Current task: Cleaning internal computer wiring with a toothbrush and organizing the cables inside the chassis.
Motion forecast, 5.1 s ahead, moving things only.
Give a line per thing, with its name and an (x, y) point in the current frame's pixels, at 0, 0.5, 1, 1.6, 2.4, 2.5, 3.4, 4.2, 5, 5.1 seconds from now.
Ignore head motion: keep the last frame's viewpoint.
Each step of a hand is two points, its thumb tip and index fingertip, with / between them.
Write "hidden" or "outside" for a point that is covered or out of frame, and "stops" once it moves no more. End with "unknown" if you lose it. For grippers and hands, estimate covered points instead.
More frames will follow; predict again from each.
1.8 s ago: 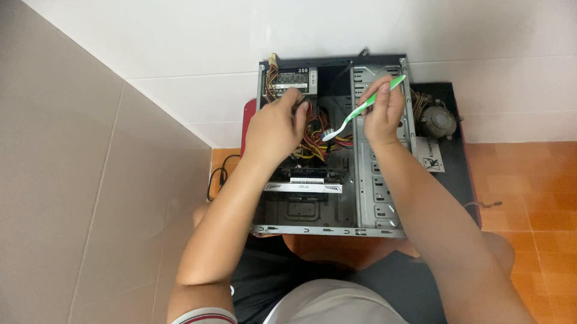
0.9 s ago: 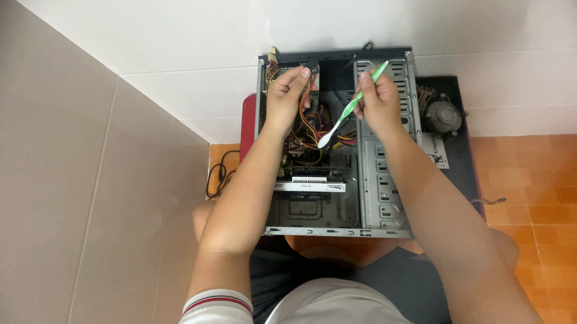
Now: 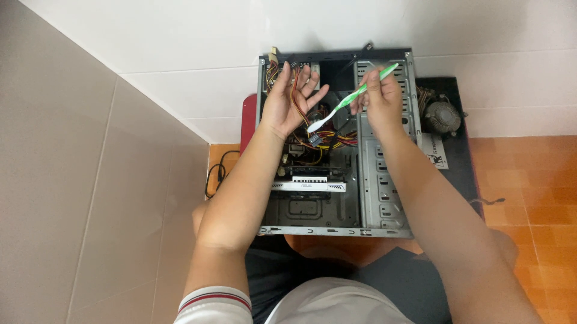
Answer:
green and white toothbrush: (352, 97) (354, 90) (353, 86) (353, 89) (368, 71) (373, 70) (371, 73) (376, 72) (386, 68) (384, 67)
red-orange power cable with black connectors: (294, 95) (293, 95) (297, 91) (299, 93) (300, 90) (303, 90) (311, 92) (313, 93) (306, 85) (305, 84)
left hand: (283, 64)/(292, 72) (285, 66)/(292, 74) (289, 67)/(295, 76) (291, 67)/(300, 74) (298, 74)/(312, 62) (309, 80)/(316, 62) (309, 79)/(313, 93) (311, 78)/(319, 93) (301, 74)/(317, 78) (299, 73)/(316, 76)
right hand: (378, 70)/(364, 83) (381, 68)/(365, 78) (387, 70)/(369, 76) (383, 76)/(369, 78) (403, 71)/(390, 63) (410, 68)/(394, 63) (403, 61)/(390, 67) (412, 60)/(396, 67) (420, 60)/(408, 64) (409, 61)/(407, 62)

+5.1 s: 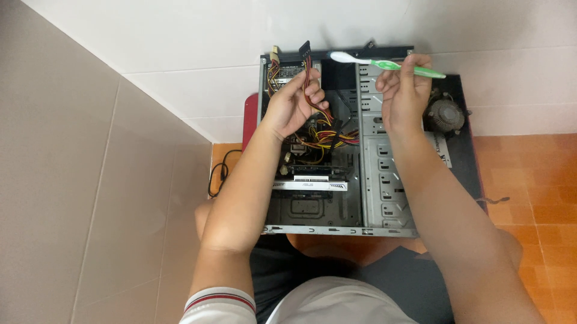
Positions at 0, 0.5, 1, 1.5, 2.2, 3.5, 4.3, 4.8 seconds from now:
green and white toothbrush: (387, 65) (378, 67) (366, 70) (371, 79) (373, 75) (366, 84) (356, 92) (361, 97)
red-orange power cable with black connectors: (307, 83) (317, 85) (322, 92) (322, 94) (322, 92) (304, 80) (290, 81) (289, 81)
left hand: (301, 71)/(317, 74) (312, 78)/(322, 73) (320, 83)/(327, 79) (319, 89)/(327, 79) (306, 73)/(322, 67) (287, 64)/(302, 61) (276, 62)/(291, 55) (274, 62)/(291, 56)
right hand: (412, 58)/(409, 60) (406, 64)/(393, 68) (385, 69)/(381, 70) (392, 65)/(383, 74) (391, 65)/(383, 72) (376, 70)/(372, 78) (359, 82)/(360, 87) (361, 83)/(360, 95)

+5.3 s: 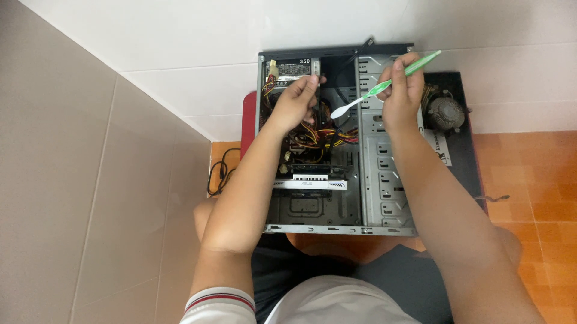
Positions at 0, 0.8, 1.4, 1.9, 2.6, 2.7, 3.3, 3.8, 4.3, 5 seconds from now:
green and white toothbrush: (385, 86) (380, 92) (375, 93) (371, 96) (368, 94) (369, 93) (354, 96) (346, 100) (346, 100) (367, 79)
red-orange power cable with black connectors: (316, 95) (308, 109) (305, 121) (305, 121) hidden hidden hidden hidden hidden hidden
yellow-black power cable with cream connectors: (307, 160) (307, 160) (307, 160) (296, 158) (294, 135) (297, 129) (317, 98) (307, 92) stops
left hand: (314, 77)/(325, 83) (308, 103)/(285, 91) (299, 138)/(274, 108) (290, 180)/(288, 148) (289, 135)/(291, 124) (295, 128)/(296, 118) (322, 72)/(323, 68) (297, 65)/(304, 63) stops
right hand: (400, 63)/(396, 70) (387, 79)/(391, 71) (380, 82)/(385, 74) (373, 78)/(380, 76) (371, 77)/(376, 74) (372, 77)/(375, 73) (358, 77)/(359, 85) (347, 86)/(349, 94) (352, 83)/(351, 93) (385, 63)/(378, 70)

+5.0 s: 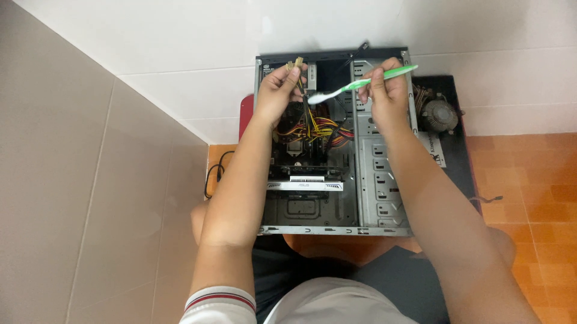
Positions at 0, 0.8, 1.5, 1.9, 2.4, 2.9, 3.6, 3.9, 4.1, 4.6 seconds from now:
green and white toothbrush: (362, 83) (366, 81) (374, 73) (371, 76) (370, 79) (380, 75) (385, 73) (375, 77) (376, 77) (368, 82)
yellow-black power cable with cream connectors: (304, 95) (315, 104) (316, 102) (314, 101) (311, 104) (309, 104) (305, 110) (305, 113) stops
left hand: (294, 68)/(302, 68) (311, 104)/(318, 77) (314, 102)/(317, 75) (314, 102)/(322, 89) (311, 102)/(321, 90) (310, 100)/(317, 90) (302, 86)/(316, 77) (308, 92)/(314, 79) (312, 96)/(313, 80) (319, 104)/(315, 82)
right hand: (380, 68)/(374, 74) (375, 70)/(379, 71) (390, 64)/(386, 68) (384, 68)/(384, 71) (382, 69)/(381, 73) (404, 67)/(394, 69) (415, 64)/(399, 67) (400, 64)/(388, 70) (405, 66)/(391, 70) (392, 70)/(381, 76)

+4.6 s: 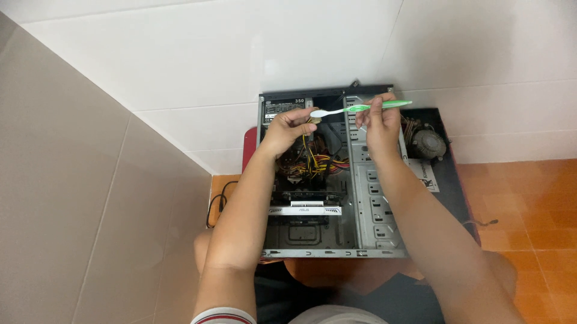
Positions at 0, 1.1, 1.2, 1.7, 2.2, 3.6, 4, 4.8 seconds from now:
green and white toothbrush: (361, 108) (357, 107) (355, 109) (353, 113) (360, 106) (369, 108) (344, 123) (338, 129)
yellow-black power cable with cream connectors: (304, 140) (301, 138) (300, 139) (303, 138) (304, 138) (300, 131) (296, 125) (292, 122)
left hand: (317, 128)/(312, 108) (317, 125)/(307, 109) (315, 120)/(307, 110) (315, 120)/(308, 108) (315, 120)/(315, 112) (301, 109)/(303, 109) (290, 101)/(297, 101) (279, 98)/(287, 96)
right hand: (381, 97)/(372, 103) (365, 101)/(370, 107) (364, 103)/(369, 109) (366, 99)/(370, 108) (381, 91)/(376, 104) (392, 93)/(389, 105) (356, 105)/(359, 118) (340, 120)/(349, 124)

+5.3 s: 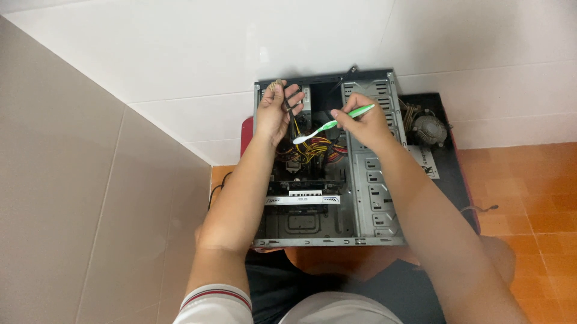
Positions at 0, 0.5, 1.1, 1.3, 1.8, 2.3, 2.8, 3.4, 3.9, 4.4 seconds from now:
green and white toothbrush: (334, 123) (328, 138) (326, 139) (325, 143) (329, 136) (337, 114) (339, 107) (337, 102) (338, 103) (356, 89)
left hand: (275, 86)/(283, 82) (271, 86)/(279, 81) (269, 84)/(276, 80) (269, 84)/(277, 79) (269, 83)/(277, 79) (271, 81)/(282, 77) (278, 82)/(290, 80) (283, 87)/(294, 88) (285, 88)/(296, 90) (292, 91)/(303, 91)
right hand: (335, 114)/(346, 116) (325, 131)/(335, 134) (323, 132)/(334, 135) (322, 137)/(332, 139) (327, 127)/(338, 131) (341, 103)/(350, 108) (349, 95)/(355, 102) (344, 98)/(348, 99) (347, 96)/(353, 100) (380, 79)/(373, 86)

